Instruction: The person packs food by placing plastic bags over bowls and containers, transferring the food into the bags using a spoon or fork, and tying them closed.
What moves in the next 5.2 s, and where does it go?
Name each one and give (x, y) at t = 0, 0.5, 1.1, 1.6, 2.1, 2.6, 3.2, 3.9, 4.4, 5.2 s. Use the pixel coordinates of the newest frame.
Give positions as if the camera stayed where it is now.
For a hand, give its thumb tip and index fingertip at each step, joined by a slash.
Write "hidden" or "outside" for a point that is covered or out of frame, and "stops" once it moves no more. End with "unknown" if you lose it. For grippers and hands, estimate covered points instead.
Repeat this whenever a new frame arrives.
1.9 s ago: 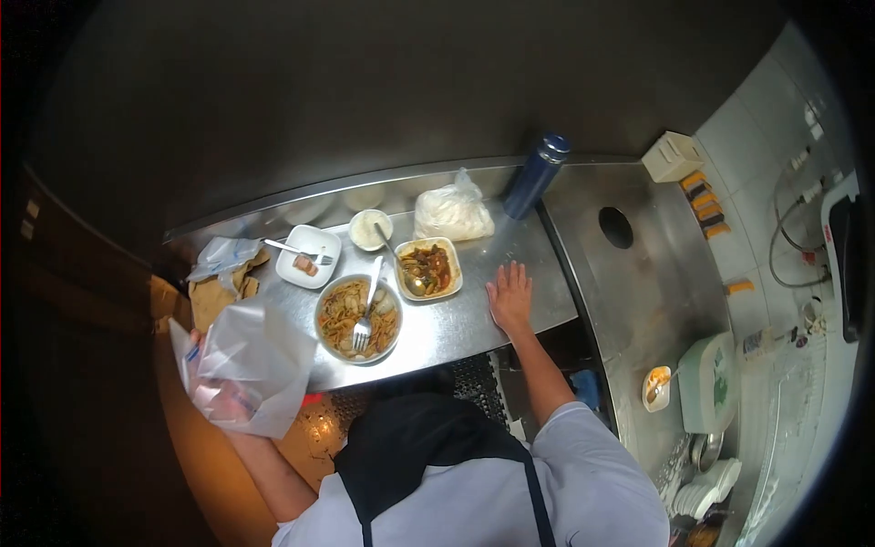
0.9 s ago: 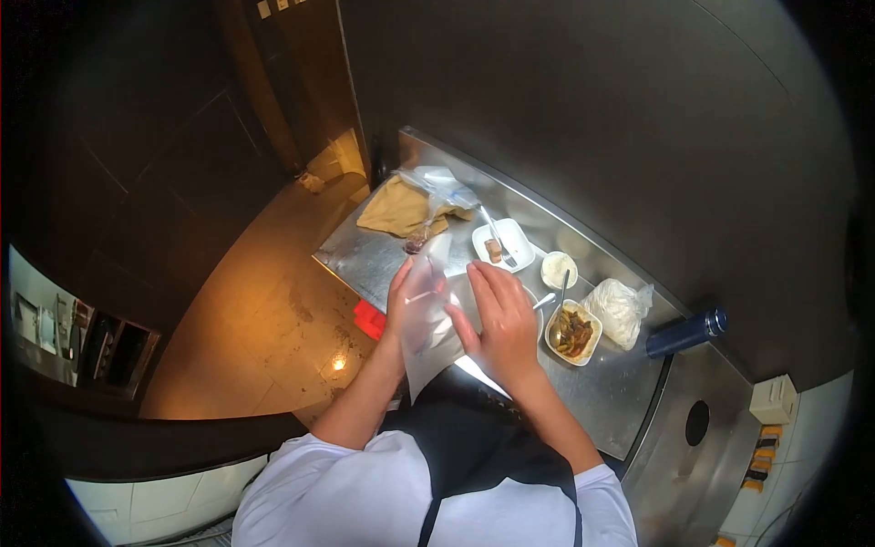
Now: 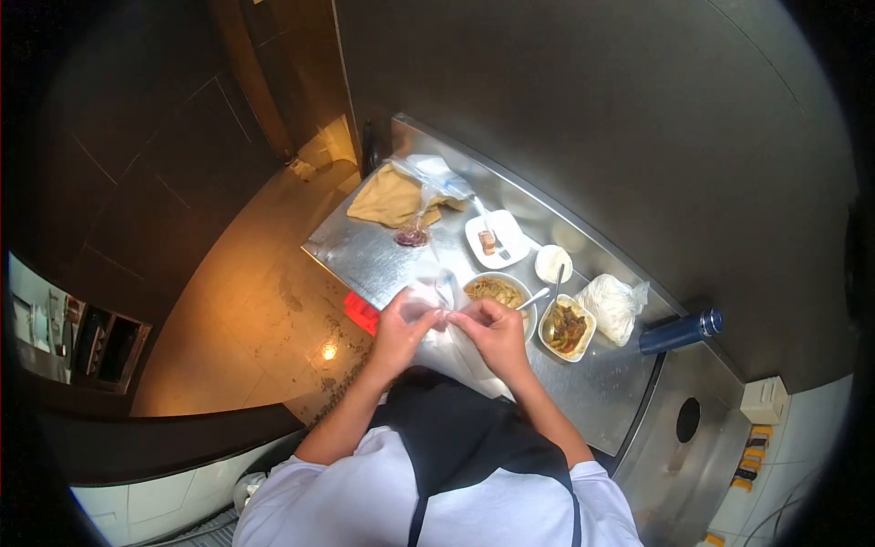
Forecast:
clear plastic bag: (443, 328) (428, 351) (430, 330) (485, 322) (479, 305) (483, 265) (517, 259) (499, 363) (501, 364) (508, 310)
piece of browned meat: (487, 242) (487, 242) (487, 242) (487, 242) (487, 242) (490, 237) (495, 231) (467, 328) (493, 360) hidden
left hand: (431, 306)/(431, 285) (418, 333)/(403, 318) (387, 310)/(396, 312) (450, 314)/(453, 303) (507, 363)/(520, 338) (438, 317)/(442, 296) (410, 306)/(416, 296) (495, 344)/(515, 345) (510, 320)/(515, 324) (502, 320)/(506, 271)
right hand: (458, 317)/(461, 318) (438, 341)/(446, 342) (464, 333)/(480, 353) (518, 357)/(526, 341) (487, 273)/(454, 270) (478, 234)/(480, 232) (498, 231)/(491, 232) (497, 335)/(475, 312) (519, 356)/(501, 337) (493, 327)/(498, 305)

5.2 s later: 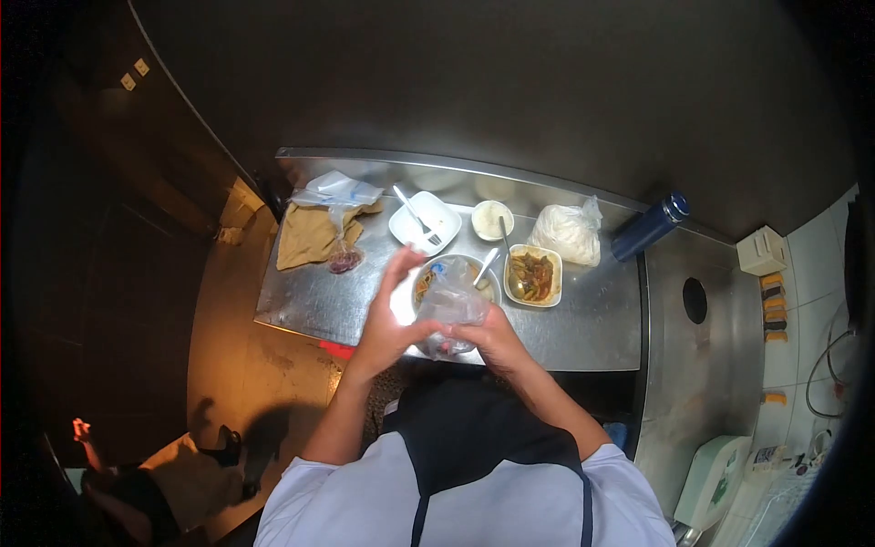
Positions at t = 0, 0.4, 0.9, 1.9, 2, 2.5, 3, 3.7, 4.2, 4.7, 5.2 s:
clear plastic bag: (453, 306) (457, 318) (521, 352) (602, 305) (607, 306) (597, 287) (555, 284) (473, 310) (432, 318) (364, 274) (369, 286)
piece of browned meat: hidden hidden hidden (611, 279) (632, 292) (605, 304) hidden hidden hidden (375, 280) (378, 268)
left hand: (450, 322)/(431, 270) (428, 352)/(423, 344) (469, 360)/(468, 351) (611, 295)/(612, 283) (632, 304)/(633, 295) (589, 297)/(592, 279) (557, 295)/(554, 279) (470, 310)/(463, 290) (413, 308)/(411, 303) (335, 251)/(317, 238) (368, 301)/(356, 281)
right hand: (447, 330)/(443, 302) (590, 258)/(594, 244) (525, 327)/(528, 324) (630, 324)/(619, 333) (619, 321)/(607, 326) (627, 282)/(625, 266) (571, 296)/(570, 286) (486, 303)/(474, 295) (428, 305)/(432, 311) (439, 212)/(443, 203) (460, 224)/(459, 221)

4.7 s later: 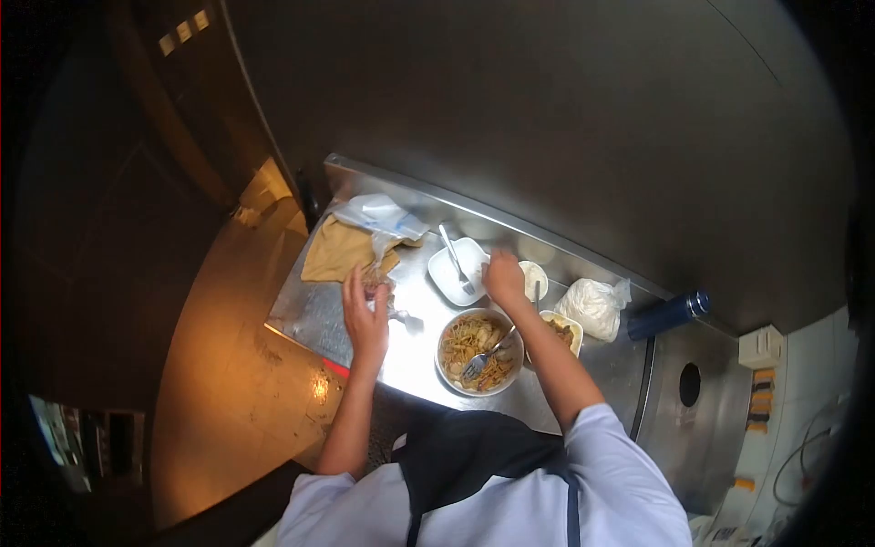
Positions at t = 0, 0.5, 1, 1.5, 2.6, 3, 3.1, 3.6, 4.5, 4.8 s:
clear plastic bag: (401, 315) (395, 320) (412, 287) (416, 280) stops
piece of browned meat: (413, 325) (413, 310) (413, 298) (413, 288) stops
white square dish: (459, 271) (457, 272) (618, 372) (660, 473) stops
metal fork: (455, 260) (451, 259) (616, 364) (661, 482) (670, 471) stops
left hand: (381, 289)/(364, 270) (393, 337)/(385, 315) (422, 298)/(420, 283) (434, 336)/(430, 329) (453, 306)/(450, 306) (440, 280)/(434, 281) (442, 284)/(436, 288) (412, 250)/(415, 226) (404, 230)/(420, 225) (407, 224)/(405, 224)
right hand: (484, 266)/(489, 257) (499, 281)/(499, 277) (641, 399)/(640, 395) (651, 487)/(644, 488) (532, 429)/(536, 425) (540, 396)/(539, 400) (539, 397)/(537, 401) (509, 461)/(511, 470) (477, 360)/(483, 357) (472, 371)/(476, 370)

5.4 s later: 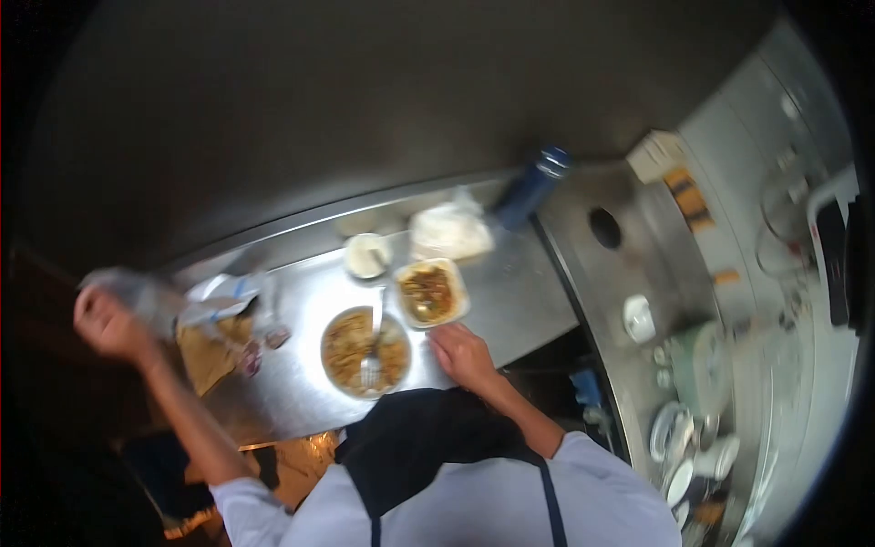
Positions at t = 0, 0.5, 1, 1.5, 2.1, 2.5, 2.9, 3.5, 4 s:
clear plastic bag: (137, 297) (224, 393) (424, 385) (462, 396) (449, 415) (434, 423) (438, 393) (465, 368) (471, 358)
left hand: (100, 292)/(91, 288) (160, 388)/(133, 377) (369, 329)/(361, 332) (448, 367)/(431, 349) (428, 423)/(418, 416) (402, 425)/(390, 433) (460, 400)/(457, 399) (469, 380)/(460, 375) (464, 359)/(457, 355)
right hand: (438, 345)/(439, 335) (581, 311)/(598, 299) (597, 261)/(603, 239) (476, 324)/(458, 279) (463, 388)/(458, 386) (463, 408)/(461, 403) (473, 407)/(491, 396) (480, 371)/(479, 370) (486, 354)/(490, 349)

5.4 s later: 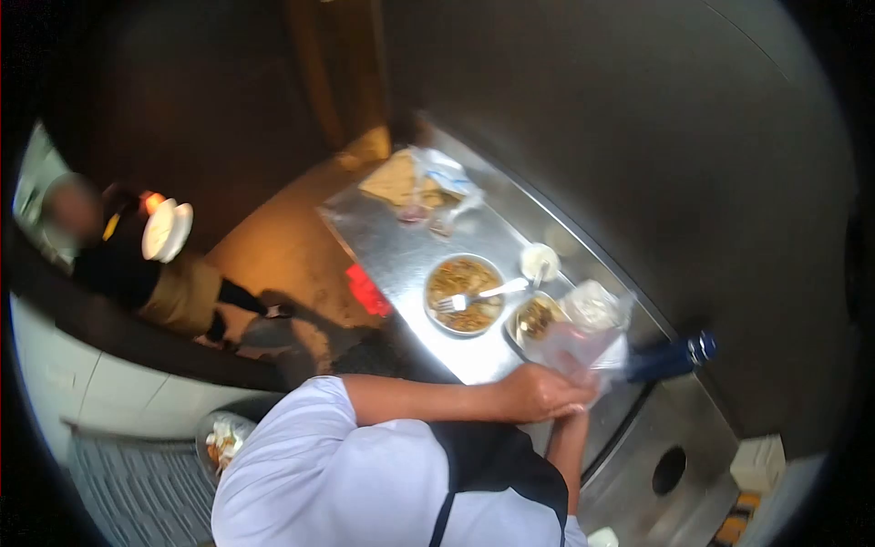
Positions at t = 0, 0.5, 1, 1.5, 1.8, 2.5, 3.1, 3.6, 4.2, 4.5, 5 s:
clear plastic bag: (577, 353) (572, 366) (597, 364) (546, 332) (551, 348) (540, 348) (534, 351) (533, 356) (549, 335) (572, 329) (589, 344)
metal spoon: (533, 293) (533, 293) (533, 293) (544, 268) (533, 297) (533, 299) (527, 301) (523, 304) (526, 303) (523, 298) (577, 298)
brown stir-fried food: (536, 320) (536, 320) (536, 320) (540, 323) (539, 336) (525, 347) (520, 348) (519, 352) (536, 338) (564, 327) (595, 329)
left hand: (578, 409)/(587, 394) (560, 451)/(562, 443) (569, 355)/(565, 352) (538, 283)/(535, 281) (542, 286)/(539, 283) (552, 289)/(549, 283) (551, 286)/(549, 280) (549, 286)/(545, 280) (542, 285)/(536, 280) (538, 288)/(530, 283) (562, 324)/(575, 356)
right hand: (603, 354)/(591, 343) (578, 403)/(563, 395) (588, 343)/(608, 324) (525, 330)/(535, 309) (527, 344)/(535, 327) (511, 347)/(517, 325) (502, 349)/(515, 329) (506, 354)/(514, 342) (542, 320)/(535, 317) (581, 309)/(566, 304) (622, 315)/(607, 309)

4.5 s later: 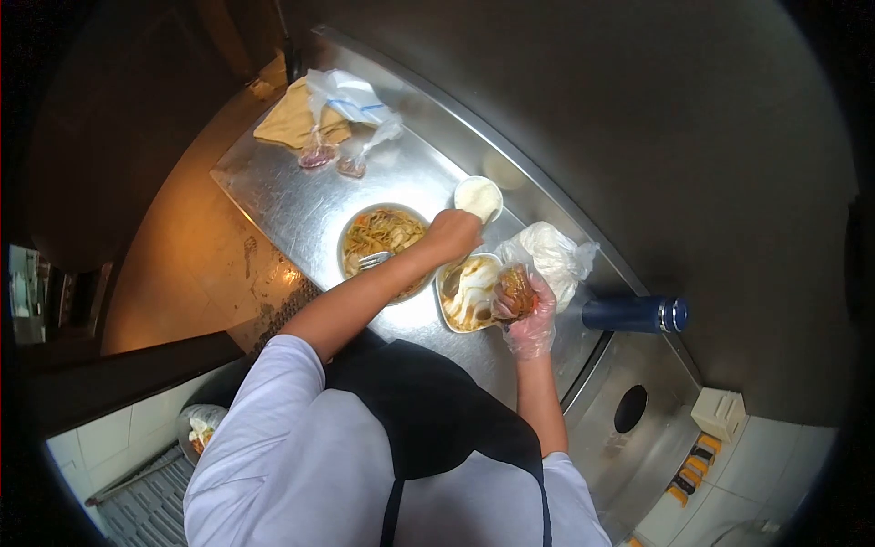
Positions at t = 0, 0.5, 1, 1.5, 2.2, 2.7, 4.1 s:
clear plastic bag: (524, 304) (544, 325) (528, 346) (518, 376) (530, 359) (528, 378) (536, 380)
metal spoon: (459, 267) (502, 264) stops
brown stir-fried food: (513, 294) (547, 307) (526, 341) (504, 364) (510, 328) (485, 369) (479, 385)
left hand: (478, 240)/(467, 234) (511, 292)/(527, 326) (511, 324)/(523, 316) (555, 364)/(571, 358) (502, 303)/(531, 308) (533, 413)/(560, 305) (555, 371)/(550, 370)
right hand: (534, 278)/(514, 270) (588, 301)/(570, 294) (561, 342)/(543, 322) (536, 371)/(521, 353) (565, 358)/(579, 341) (534, 384)/(541, 353) (557, 408)/(582, 368)

